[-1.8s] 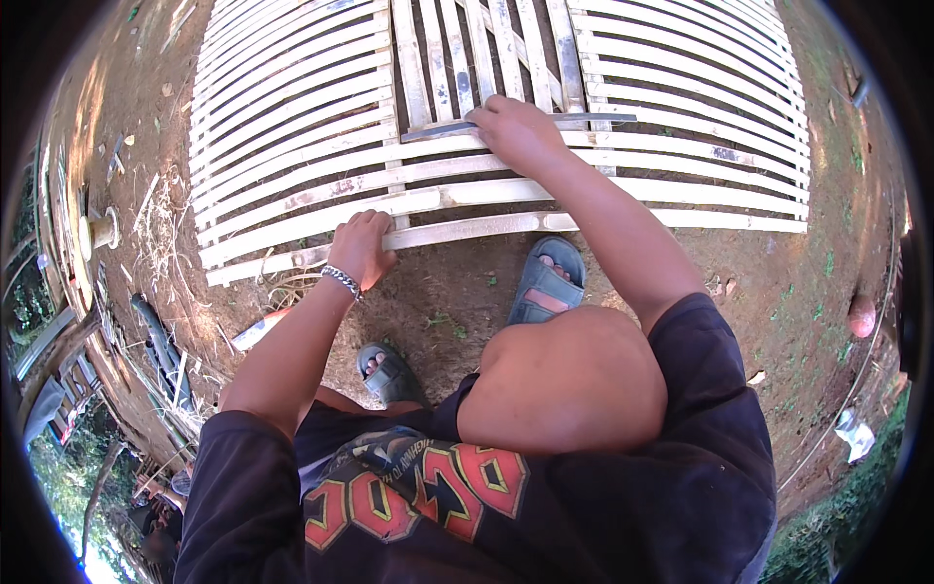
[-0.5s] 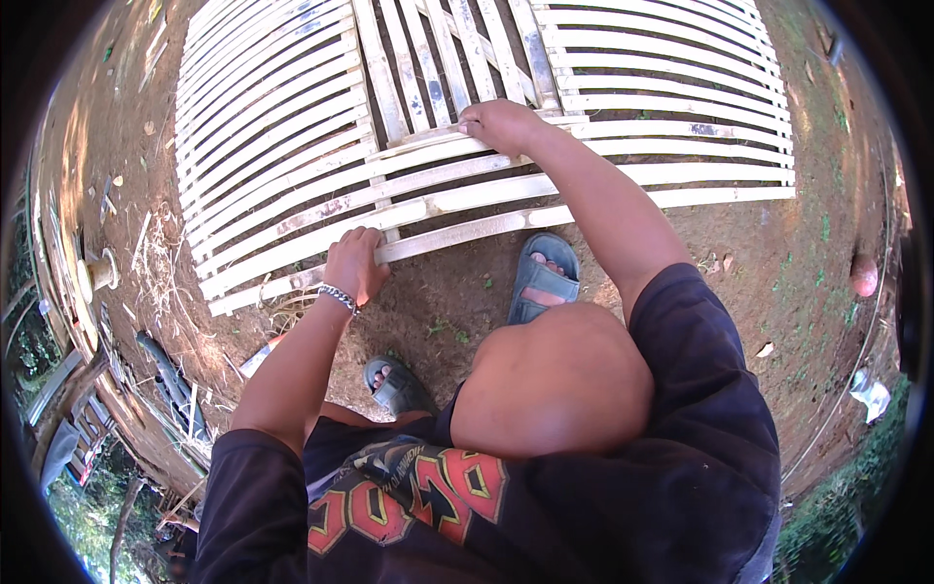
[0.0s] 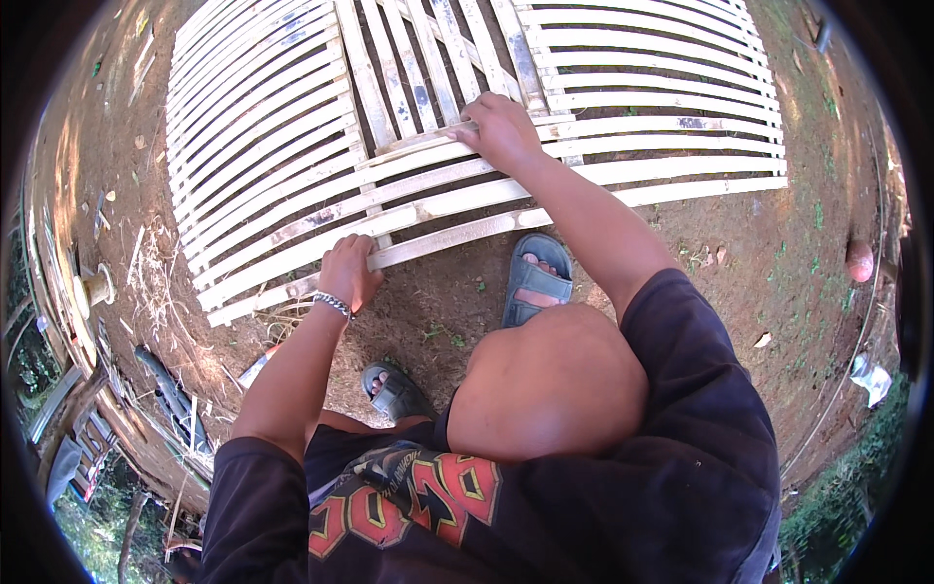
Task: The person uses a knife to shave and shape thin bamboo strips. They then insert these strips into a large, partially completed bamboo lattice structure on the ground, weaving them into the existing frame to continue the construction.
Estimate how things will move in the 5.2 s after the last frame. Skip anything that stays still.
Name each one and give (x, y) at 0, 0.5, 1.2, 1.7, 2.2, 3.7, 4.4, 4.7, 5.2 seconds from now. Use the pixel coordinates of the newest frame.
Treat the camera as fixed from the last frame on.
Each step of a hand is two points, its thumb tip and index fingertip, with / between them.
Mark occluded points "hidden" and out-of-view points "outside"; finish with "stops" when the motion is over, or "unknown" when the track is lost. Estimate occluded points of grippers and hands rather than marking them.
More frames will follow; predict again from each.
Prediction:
left hand: (375, 274)/(370, 251) (375, 271)/(372, 249) (387, 263)/(378, 240) (452, 209)/(418, 149) (455, 215)/(421, 152) unknown
right hand: (454, 132)/(468, 119) (478, 183)/(484, 142) unknown

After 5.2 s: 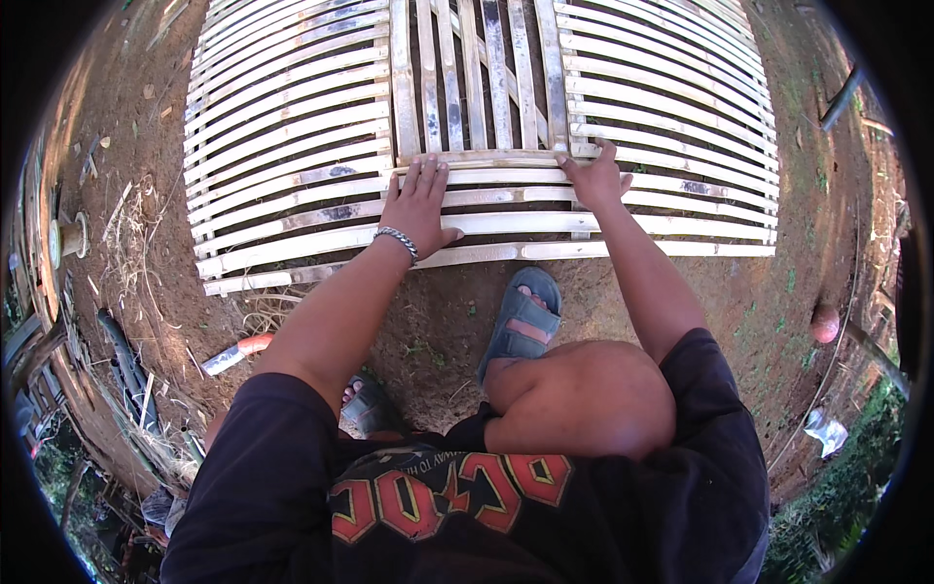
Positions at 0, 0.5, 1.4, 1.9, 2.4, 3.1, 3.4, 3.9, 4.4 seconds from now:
left hand: (457, 231)/(440, 164) (455, 185)/(452, 150) (468, 200)/(467, 148) (459, 200)/(461, 148) (457, 200)/(459, 149) (474, 237)/(474, 167) (475, 236)/(473, 167) unknown
right hand: (559, 160)/(600, 144) (560, 158)/(601, 144) (559, 161)/(600, 147) (559, 162)/(598, 148) (558, 163)/(596, 149) (585, 170)/(612, 153) (590, 195)/(602, 164) (616, 286)/(631, 256) (568, 378)/(589, 355)

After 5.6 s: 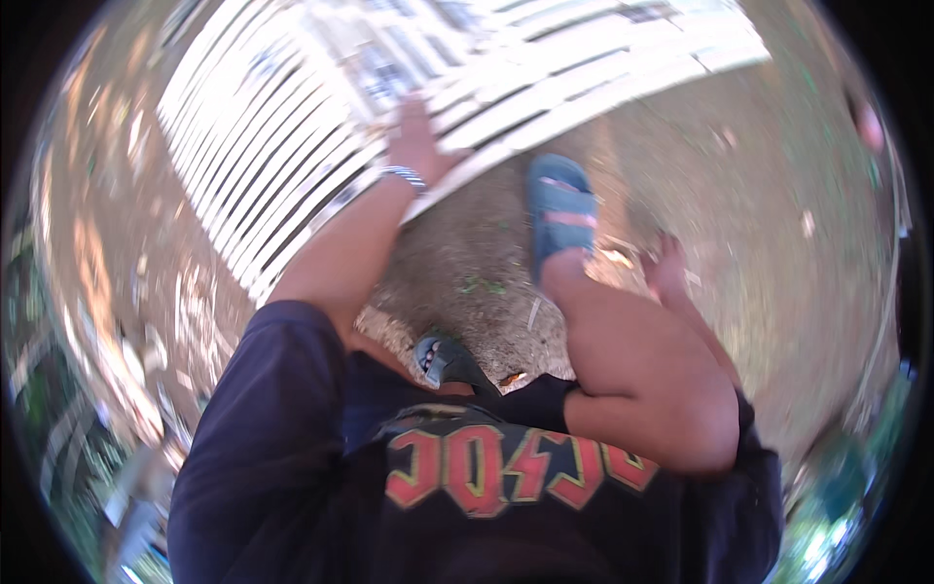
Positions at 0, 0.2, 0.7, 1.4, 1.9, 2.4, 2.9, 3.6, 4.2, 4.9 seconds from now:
left hand: (467, 153)/(421, 101) (496, 240)/(466, 192) (474, 278)/(462, 254) (392, 352)/(374, 328) (370, 385)/(342, 354) (321, 373)/(304, 341) (313, 330)/(303, 300) (343, 277)/(333, 258) (345, 287)/(337, 255) (356, 351)/(338, 323)
right hand: (642, 253)/(660, 228) (651, 241)/(668, 214) (593, 129)/(574, 89) (318, 251)/(290, 250) (374, 246)/(341, 249) (409, 270)/(374, 266) (379, 267)/(345, 260) (396, 232)/(357, 214) (397, 227)/(360, 206) (384, 252)/(353, 236)

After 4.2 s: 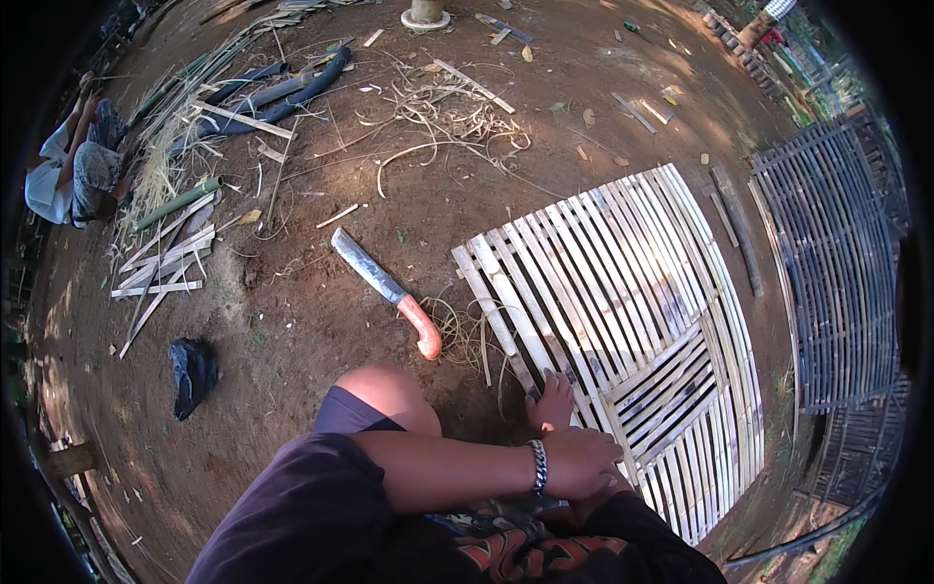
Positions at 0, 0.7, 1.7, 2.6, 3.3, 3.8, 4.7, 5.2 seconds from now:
left hand: (607, 480)/(611, 460) (547, 470)/(562, 450) (552, 472)/(551, 451) (557, 525)/(572, 487) (424, 526)/(437, 454) (437, 572)/(428, 537) (285, 260)/(278, 268) (285, 222)/(279, 218)
right hand: (528, 399)/(549, 370) (506, 384)/(523, 357) (510, 372)/(535, 348) (482, 393)/(484, 370) (464, 416)/(452, 399) (497, 421)/(515, 385) (443, 377)/(468, 360) (428, 348)/(444, 330)

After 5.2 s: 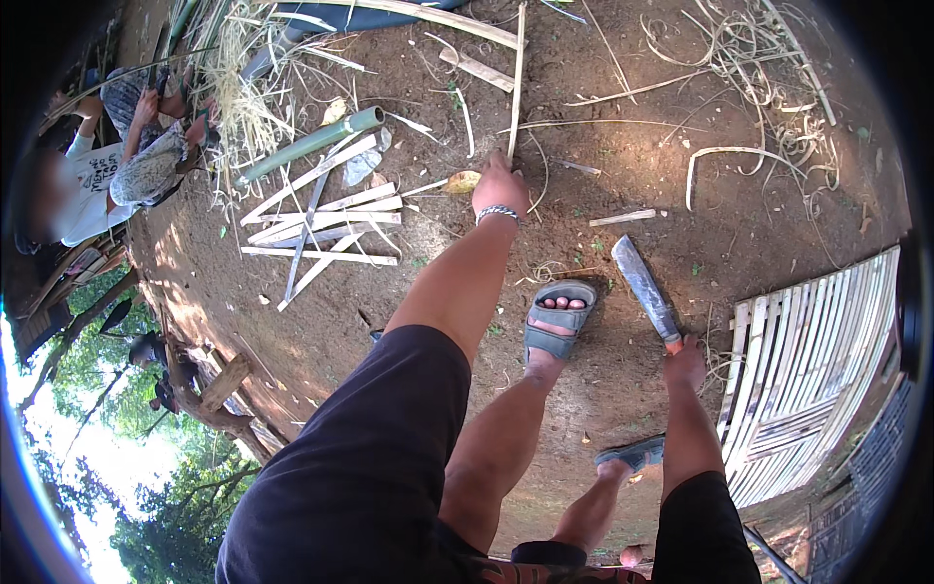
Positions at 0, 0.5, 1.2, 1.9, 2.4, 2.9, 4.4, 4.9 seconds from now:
machete with orange handle: (661, 317) (659, 322) (645, 357) (602, 403) (749, 431) (736, 431) (798, 273) (776, 202)
thin bamboo stick: (517, 85) (516, 121) (472, 279) (427, 259) stops
left hand: (515, 173)/(500, 160) (503, 210)/(499, 211) (461, 362)/(452, 354) (546, 257)/(535, 271) (750, 372)/(728, 386) (727, 260)/(709, 301) (748, 61)/(733, 94) outside
right hand: (670, 356)/(687, 340) (664, 361)/(683, 347) (611, 391)/(623, 370) (607, 479)/(636, 430) (713, 474)/(725, 461) (704, 466)/(717, 456) (745, 354)/(749, 358) (742, 277)/(742, 286)

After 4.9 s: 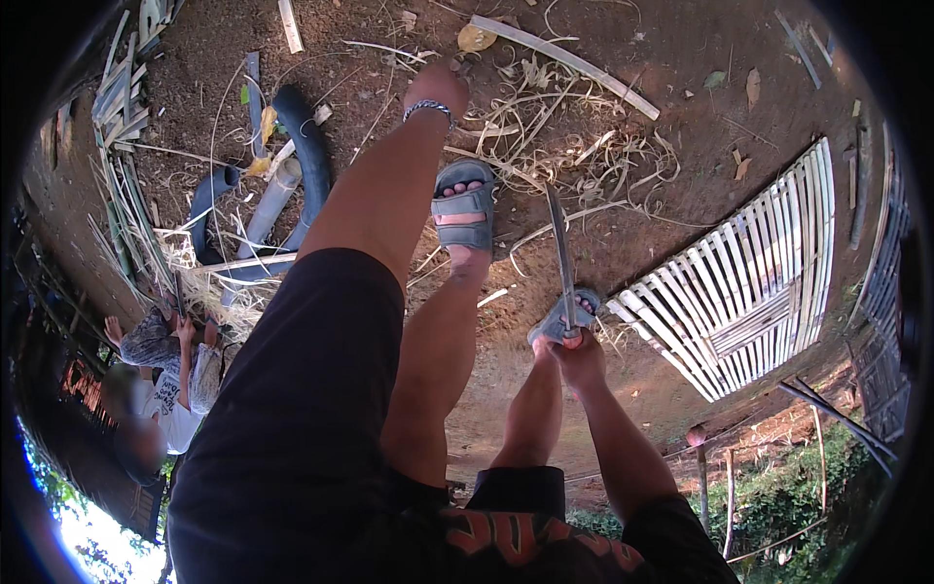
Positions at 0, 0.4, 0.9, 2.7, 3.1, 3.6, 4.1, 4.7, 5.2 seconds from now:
machete with orange handle: (566, 285) (570, 292) (578, 302) (542, 475) (593, 470) (617, 470) (611, 474) (615, 467) (620, 469)
small bamboo sliver: hidden (454, 80) (510, 205) (524, 489) (568, 484) (590, 487) stops
left hand: (463, 80)/(449, 70) (469, 87)/(452, 78) (502, 225)/(516, 194) (524, 486)/(528, 481) (567, 486)/(569, 480) (590, 488)/(588, 483) (588, 492)/(580, 487) (589, 487)/(588, 478) (593, 492)/(595, 482)
right hand: (550, 344)/(566, 334) (546, 346)/(558, 342) (550, 362)/(567, 350) (535, 497)/(541, 483) (578, 494)/(587, 480) (597, 496)/(606, 473) (593, 499)/(605, 475) (594, 492)/(606, 469) (599, 493)/(610, 471)

